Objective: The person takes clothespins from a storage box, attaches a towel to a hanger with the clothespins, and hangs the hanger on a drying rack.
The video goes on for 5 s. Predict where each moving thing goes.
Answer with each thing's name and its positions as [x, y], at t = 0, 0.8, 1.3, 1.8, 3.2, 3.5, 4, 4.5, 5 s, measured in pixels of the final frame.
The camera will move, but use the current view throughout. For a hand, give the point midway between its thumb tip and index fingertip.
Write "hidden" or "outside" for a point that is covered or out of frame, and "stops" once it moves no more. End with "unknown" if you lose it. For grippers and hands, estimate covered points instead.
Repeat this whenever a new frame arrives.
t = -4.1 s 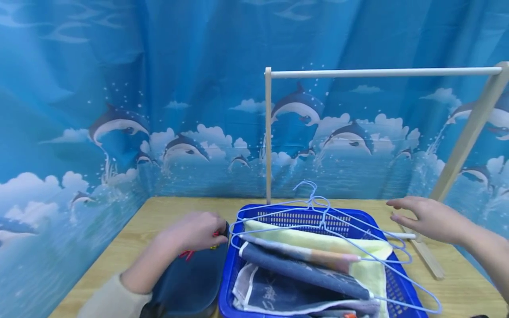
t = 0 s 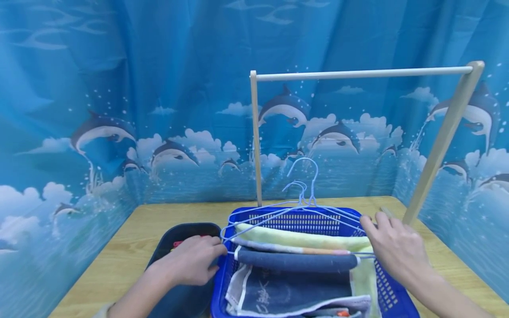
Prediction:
light blue wire hanger: [312, 203] [321, 187] [350, 164] [360, 147] [360, 141] [361, 140] [361, 141] stops
navy towel with white trim: [296, 276] [297, 268] [304, 262] [309, 255] [307, 245] stops
left hand: [221, 265] [221, 263] [221, 264] [222, 263] [205, 241] [204, 242] [206, 244] [208, 251] [205, 251]
right hand: [375, 224] [386, 211] [403, 196] [410, 178] [410, 173] [409, 174] [408, 176] stops

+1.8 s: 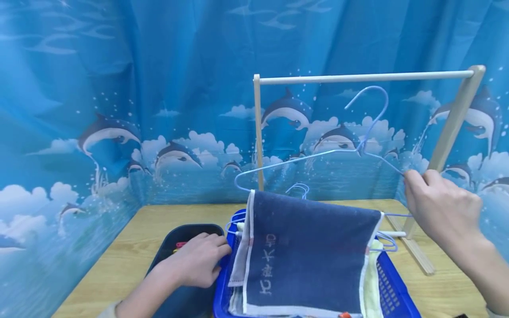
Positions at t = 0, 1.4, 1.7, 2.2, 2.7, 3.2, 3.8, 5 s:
left hand: [225, 263] [208, 242] [207, 243] [209, 245] [211, 251] [208, 251] [211, 250] [212, 221]

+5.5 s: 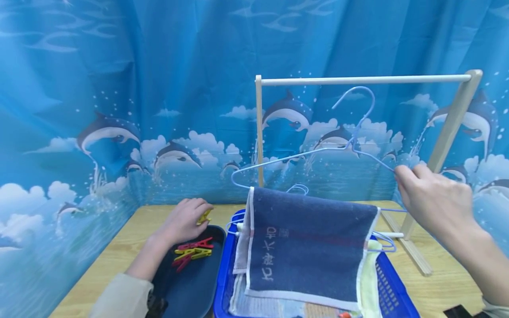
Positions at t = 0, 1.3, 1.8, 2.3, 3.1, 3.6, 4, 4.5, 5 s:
light blue wire hanger: [352, 146] [342, 148] stops
yellow clothespin: [204, 216] [243, 221] [279, 216] [304, 201] [344, 204] [358, 198] [365, 204] [372, 208] hidden
left hand: [210, 216] [242, 221] [279, 215] [305, 199] [347, 201] [359, 196] [364, 199] [369, 203] [368, 204]
right hand: [403, 179] [395, 181] stops

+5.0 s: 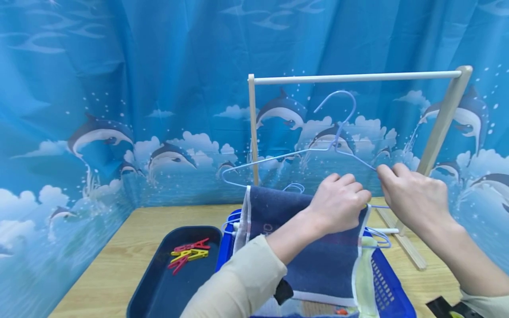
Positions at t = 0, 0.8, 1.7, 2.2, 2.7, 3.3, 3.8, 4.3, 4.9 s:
yellow clothespin: hidden hidden [365, 210] [366, 207] [358, 202] stops
left hand: [362, 202] [362, 205] [365, 204] [365, 202] [349, 201] [315, 209] [274, 207] [242, 210] [215, 221]

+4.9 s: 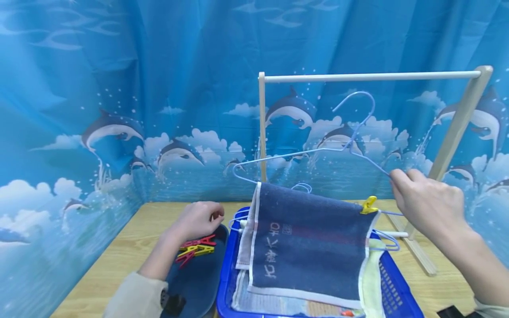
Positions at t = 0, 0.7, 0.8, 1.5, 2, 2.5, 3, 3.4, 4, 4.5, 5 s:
left hand: [223, 218] [209, 227] [210, 227] [212, 235] [216, 244] [215, 242] [214, 241] [212, 243] [212, 244] [215, 236] [213, 231]

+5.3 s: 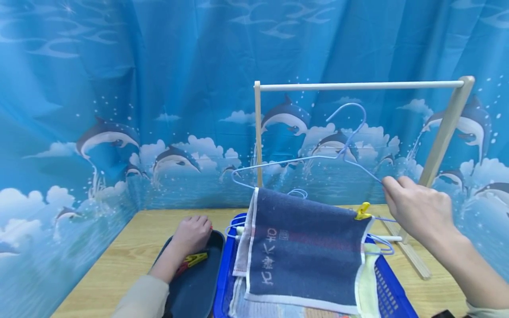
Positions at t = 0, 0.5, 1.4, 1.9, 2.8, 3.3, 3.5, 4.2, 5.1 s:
light blue wire hanger: [344, 155] [342, 155] [341, 154] [340, 155] [336, 156] [336, 157] [337, 157] [336, 159] [332, 158]
red clothespin: hidden [206, 212] [207, 196] [228, 195] [261, 193] [265, 195] [265, 195] [264, 196] [264, 204]
left hand: [207, 226] [209, 206] [208, 198] [228, 197] [264, 196] [270, 196] [269, 194] [267, 195] [267, 201]

